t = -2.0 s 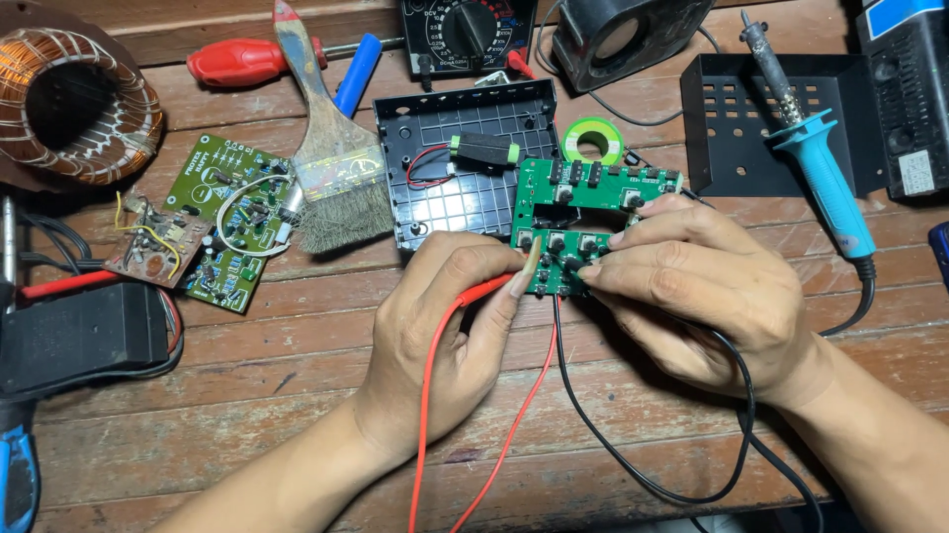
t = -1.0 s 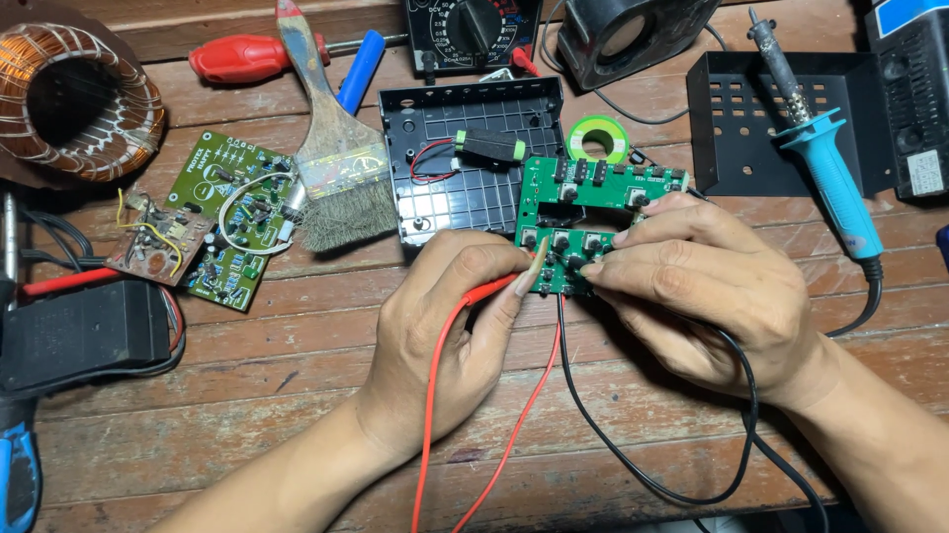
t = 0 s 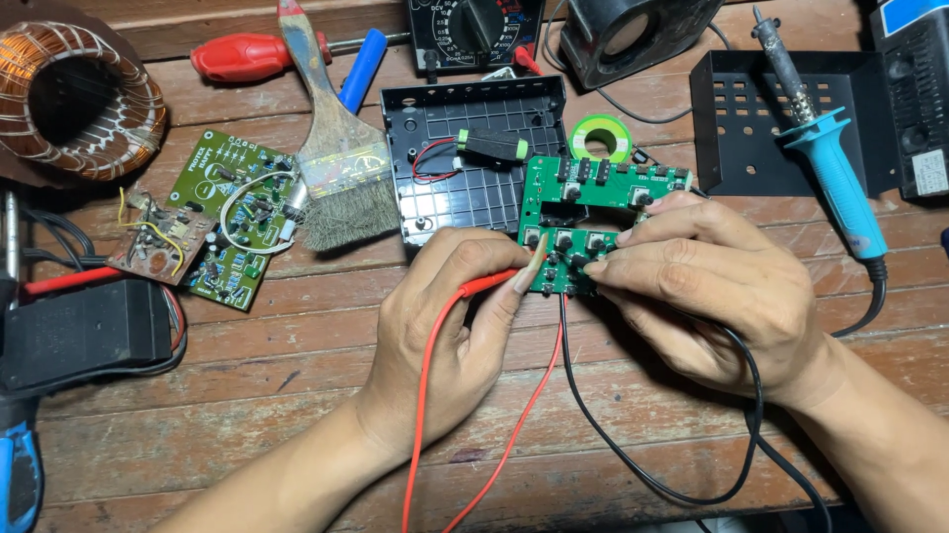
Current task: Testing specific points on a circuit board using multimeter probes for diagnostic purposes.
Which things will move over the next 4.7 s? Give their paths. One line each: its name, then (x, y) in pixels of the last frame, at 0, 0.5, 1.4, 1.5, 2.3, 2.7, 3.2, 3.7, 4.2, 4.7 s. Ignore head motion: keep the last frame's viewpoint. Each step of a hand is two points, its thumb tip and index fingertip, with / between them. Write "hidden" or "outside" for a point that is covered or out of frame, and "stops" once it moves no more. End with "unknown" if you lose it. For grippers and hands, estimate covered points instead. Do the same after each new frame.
red multimeter probe: (492, 280) (496, 281) (496, 281) (496, 281) (496, 283) (497, 284) (496, 284) (509, 294) stops
black multimeter probe: (638, 290) (637, 290) (637, 289) (637, 289) (658, 298) (657, 297) (661, 297) (651, 295) stops
left hand: (526, 272)/(526, 263) (527, 273)/(529, 264) (527, 273)/(527, 263) (527, 273)/(527, 263) (526, 275)/(527, 266) (529, 274)/(529, 268) (529, 276)/(529, 266) (541, 283)/(545, 268) stops
right hand: (604, 291)/(596, 273) (605, 291)/(597, 273) (604, 290)/(596, 273) (604, 290)/(596, 273) (632, 292)/(626, 280) (634, 294)/(627, 279) (640, 287)/(631, 278) (630, 289)/(620, 274) stops

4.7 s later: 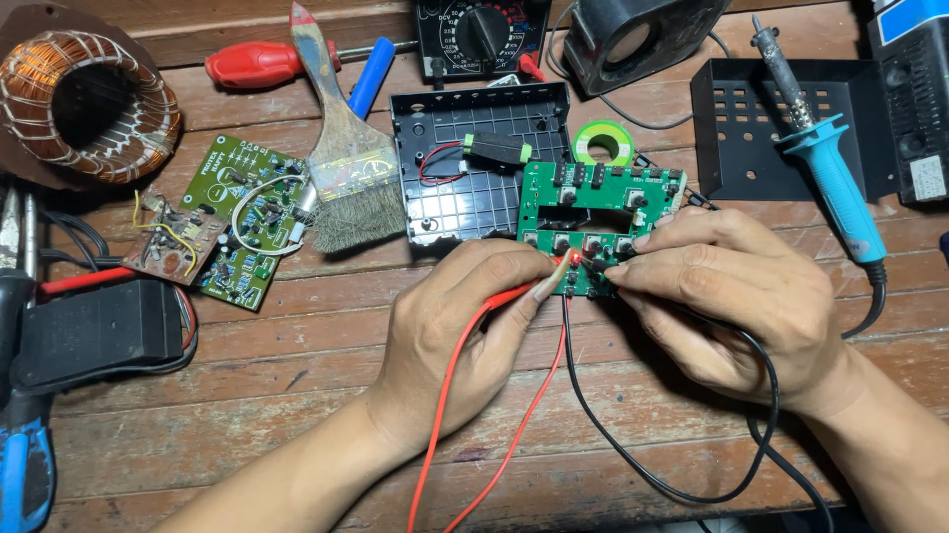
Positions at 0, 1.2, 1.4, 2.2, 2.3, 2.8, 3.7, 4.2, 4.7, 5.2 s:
red multimeter probe: (515, 293) (517, 297) (535, 311) (538, 301) (538, 301) (545, 305) stops
black multimeter probe: (652, 295) (707, 293) (711, 298) (689, 299) stops
left hand: (546, 283)/(550, 270) (554, 286)/(555, 273) (565, 299)/(569, 288) (570, 290)/(575, 275) (570, 287)/(575, 275) (566, 289)/(583, 279) stops
right hand: (628, 290)/(618, 275) (679, 289)/(674, 281) (679, 292)/(675, 287) (655, 285)/(648, 274) stops

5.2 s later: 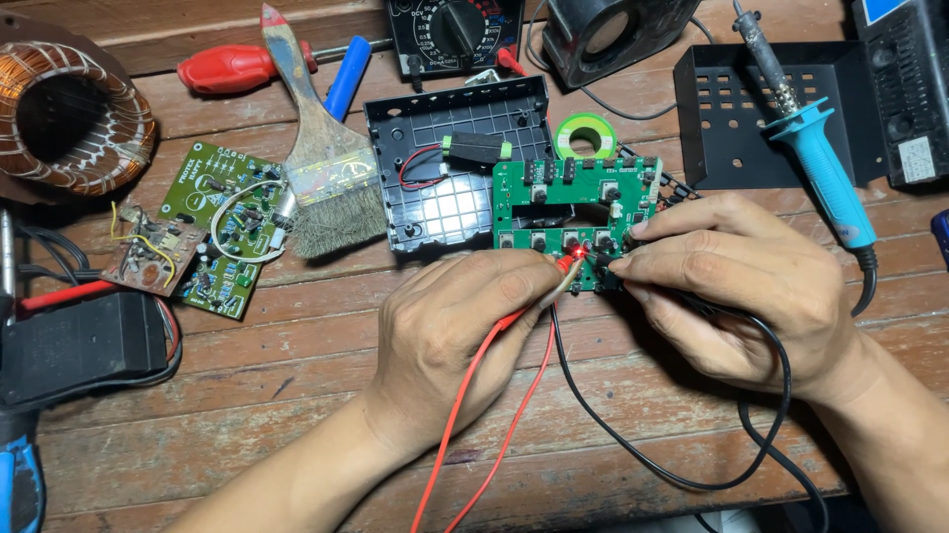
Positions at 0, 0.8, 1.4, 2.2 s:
green circuit board with knobs and a slot: (574, 225) (583, 226) (574, 230) (541, 235)
red multimeter probe: (523, 305) (538, 322) (537, 323) (513, 313)
black multimeter probe: (667, 289) (717, 287) (711, 273) (674, 297)
left hand: (547, 285)/(564, 274) (559, 296)/(572, 292) (566, 304)/(574, 297) (547, 288)/(551, 288)
right hand: (633, 279)/(624, 269) (681, 282)/(675, 277) (678, 273)/(668, 272) (643, 293)/(630, 286)

